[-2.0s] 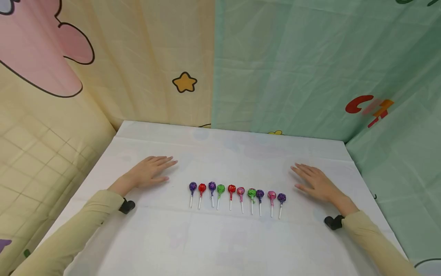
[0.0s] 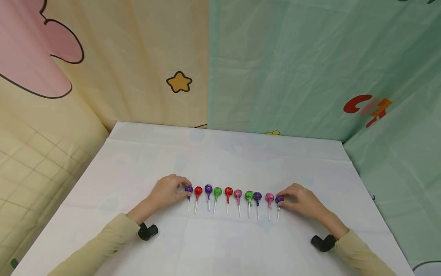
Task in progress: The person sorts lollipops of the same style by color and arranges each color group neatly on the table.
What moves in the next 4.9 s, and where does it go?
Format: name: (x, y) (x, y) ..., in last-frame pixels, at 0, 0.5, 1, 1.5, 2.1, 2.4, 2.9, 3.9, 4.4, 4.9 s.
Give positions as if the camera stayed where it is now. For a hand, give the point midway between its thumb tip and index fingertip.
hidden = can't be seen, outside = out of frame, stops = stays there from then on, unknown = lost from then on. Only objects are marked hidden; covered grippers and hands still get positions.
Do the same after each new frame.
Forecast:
purple lollipop: (189, 189) (189, 190) (189, 189) (189, 190) (189, 190) (189, 189) (190, 180) (203, 159) (208, 148) (213, 133)
purple lollipop: (279, 200) (279, 200) (279, 200) (279, 200) (279, 200) (280, 197) (280, 184) (251, 162) (239, 149) (232, 136)
left hand: (189, 192) (189, 192) (189, 191) (189, 191) (189, 191) (189, 191) (190, 181) (203, 159) (207, 147) (213, 133)
right hand: (278, 202) (278, 202) (277, 202) (277, 202) (277, 201) (279, 198) (278, 185) (249, 162) (237, 149) (230, 136)

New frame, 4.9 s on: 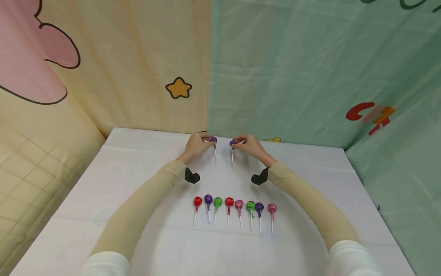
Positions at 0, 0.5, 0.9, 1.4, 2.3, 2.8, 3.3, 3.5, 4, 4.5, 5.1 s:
purple lollipop: (233, 143) (229, 136) (227, 135) (225, 139) stops
left hand: (213, 140) (215, 134) (216, 135) (217, 138) (217, 139) (217, 139) (217, 139) (217, 139) (214, 138) (202, 142) (198, 146)
right hand: (230, 143) (227, 135) (225, 135) (224, 138) (223, 140) (223, 140) (223, 140) (224, 140) (229, 140) (242, 146) (248, 152)

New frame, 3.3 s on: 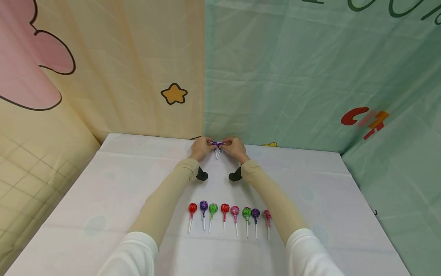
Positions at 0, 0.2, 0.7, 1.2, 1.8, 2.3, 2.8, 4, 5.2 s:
left hand: (213, 144) (213, 144) (210, 143) (198, 147) (194, 151) (200, 160) (200, 167) (204, 200) (205, 208)
right hand: (220, 145) (220, 145) (225, 145) (238, 151) (245, 158) (243, 165) (247, 174) (259, 205) (254, 215)

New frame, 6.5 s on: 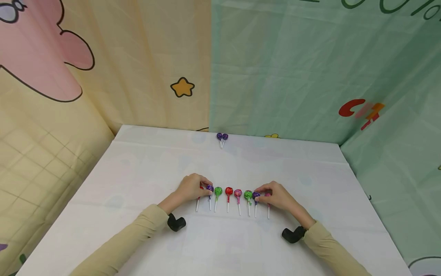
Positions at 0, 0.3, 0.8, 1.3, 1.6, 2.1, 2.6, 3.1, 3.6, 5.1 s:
purple lollipop: (209, 189) (210, 189) (210, 189) (210, 188) (209, 188) (210, 181) (213, 175) (220, 167) (226, 161) (234, 139)
purple lollipop: (256, 195) (256, 195) (255, 195) (257, 194) (257, 192) (258, 187) (256, 178) (249, 170) (248, 161) (245, 143)
left hand: (211, 191) (211, 191) (211, 190) (211, 190) (211, 189) (211, 182) (214, 177) (221, 169) (227, 162) (234, 139)
right hand: (254, 198) (254, 197) (254, 197) (255, 196) (255, 194) (256, 188) (254, 179) (247, 170) (245, 161) (243, 142)

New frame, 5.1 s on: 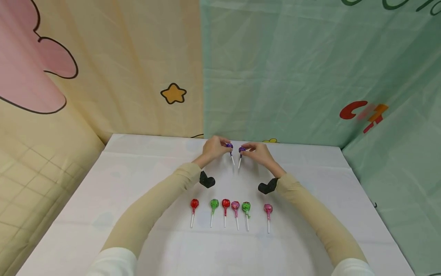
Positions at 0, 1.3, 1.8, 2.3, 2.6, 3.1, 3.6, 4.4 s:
left hand: (230, 146) (236, 141) (236, 141) (235, 144) (236, 144) (236, 144) (236, 140) (232, 144)

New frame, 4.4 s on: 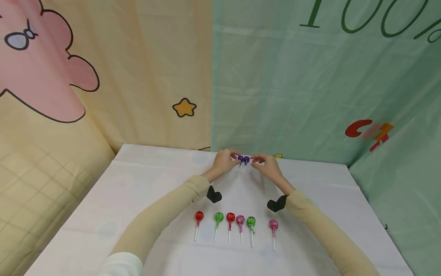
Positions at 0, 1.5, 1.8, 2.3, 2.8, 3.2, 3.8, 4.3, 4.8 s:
left hand: (239, 158) (217, 190) (217, 197) (219, 201) (222, 208) (222, 212) (221, 218) stops
right hand: (250, 161) (253, 192) (253, 199) (254, 203) (251, 210) (250, 215) (250, 223) stops

